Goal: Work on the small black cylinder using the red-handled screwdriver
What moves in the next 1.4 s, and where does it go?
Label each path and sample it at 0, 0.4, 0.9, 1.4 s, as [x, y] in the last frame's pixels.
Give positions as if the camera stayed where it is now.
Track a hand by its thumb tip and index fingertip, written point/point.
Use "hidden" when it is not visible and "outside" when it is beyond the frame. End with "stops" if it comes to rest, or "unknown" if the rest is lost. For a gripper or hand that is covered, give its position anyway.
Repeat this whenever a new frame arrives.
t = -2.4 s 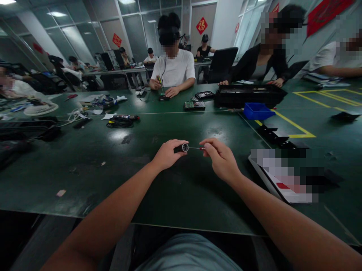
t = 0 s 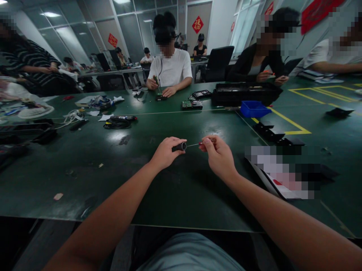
small black cylinder with silver rim: [180, 147] [180, 148] [180, 148] [170, 140]
left hand: [183, 151]/[187, 141] [184, 152]/[186, 142] [184, 153]/[187, 144] [178, 139]/[178, 140]

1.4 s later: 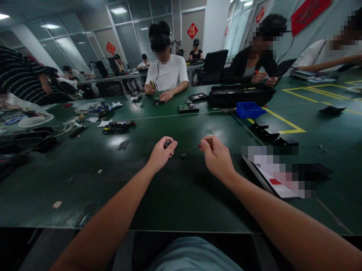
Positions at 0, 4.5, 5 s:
right hand: [202, 141]/[200, 144] [196, 145]/[195, 149] [196, 146]/[195, 149]

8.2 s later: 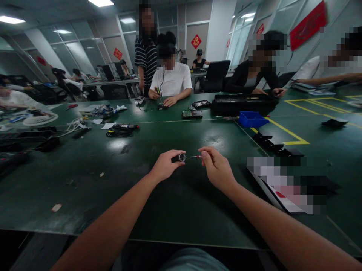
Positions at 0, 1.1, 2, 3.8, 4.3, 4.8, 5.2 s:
small black cylinder with silver rim: [179, 158] [179, 154] hidden hidden hidden [31, 166] [90, 145]
red-handled screwdriver: [200, 157] [207, 150] [212, 146] [207, 151] stops
left hand: [184, 163]/[186, 153] [183, 157]/[184, 148] [205, 165]/[204, 162] unknown
right hand: [203, 152]/[197, 153] [215, 144]/[210, 146] [221, 141]/[216, 144] [214, 143]/[210, 148] stops

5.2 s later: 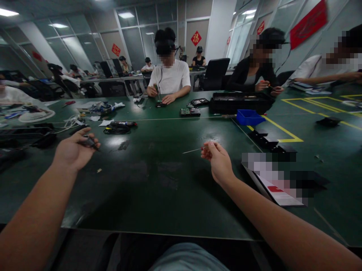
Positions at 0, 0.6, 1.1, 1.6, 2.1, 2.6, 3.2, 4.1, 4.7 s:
small black cylinder with silver rim: [87, 142] [171, 146] [176, 156] stops
red-handled screwdriver: [202, 149] [202, 149] [196, 158] [199, 149] [197, 150] [195, 154] [195, 154] [196, 151] [200, 150]
left hand: [90, 141]/[91, 130] [172, 148]/[177, 139] [180, 160]/[183, 153] [181, 160]/[183, 152] [182, 159]/[183, 150] [182, 160]/[183, 150] [181, 159]/[183, 150] [181, 158]/[182, 148] [181, 160]/[184, 151]
right hand: [207, 141]/[204, 145] [207, 141]/[204, 145] [195, 147]/[198, 157] [204, 143]/[202, 146] [201, 145]/[199, 146] [196, 147]/[203, 160] [195, 149]/[193, 154] [200, 146]/[197, 147] [206, 142]/[203, 146]

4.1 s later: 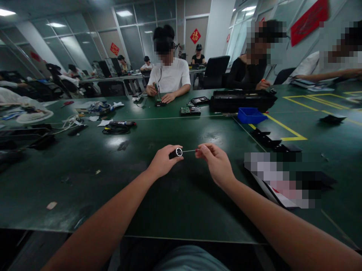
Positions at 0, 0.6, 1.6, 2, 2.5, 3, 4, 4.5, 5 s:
small black cylinder with silver rim: [176, 153] [177, 155] [171, 147] [172, 151] [174, 156] [149, 143] [34, 164] hidden hidden
left hand: [182, 158]/[183, 148] [182, 160]/[184, 150] [177, 149]/[176, 141] [183, 157]/[184, 153] [180, 156]/[180, 156] [152, 134]/[154, 136] [34, 158]/[28, 156] unknown
right hand: [201, 145]/[198, 147] [207, 142]/[204, 146] [200, 148]/[198, 151] [200, 147]/[198, 150] [200, 147]/[198, 151] [200, 148]/[197, 151] [199, 149]/[196, 152] stops

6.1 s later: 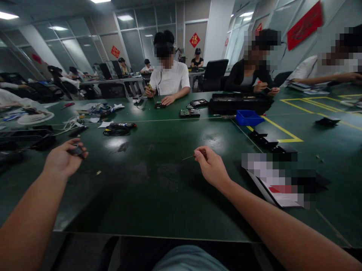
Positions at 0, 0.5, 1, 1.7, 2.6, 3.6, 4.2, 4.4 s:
small black cylinder with silver rim: [76, 151] [133, 140] [173, 151] [177, 157] stops
red-handled screwdriver: [195, 156] [196, 155] [196, 155] [196, 157] [196, 152] [197, 155] [202, 151] [201, 150]
left hand: [82, 148]/[82, 140] [135, 136]/[137, 128] [175, 153]/[180, 144] [179, 159]/[184, 151] stops
right hand: [196, 151]/[194, 154] [196, 151]/[194, 154] [197, 151]/[195, 154] [195, 152]/[195, 155] [198, 150]/[196, 149] [199, 150]/[195, 151] [208, 142]/[205, 147] [205, 143]/[204, 147]

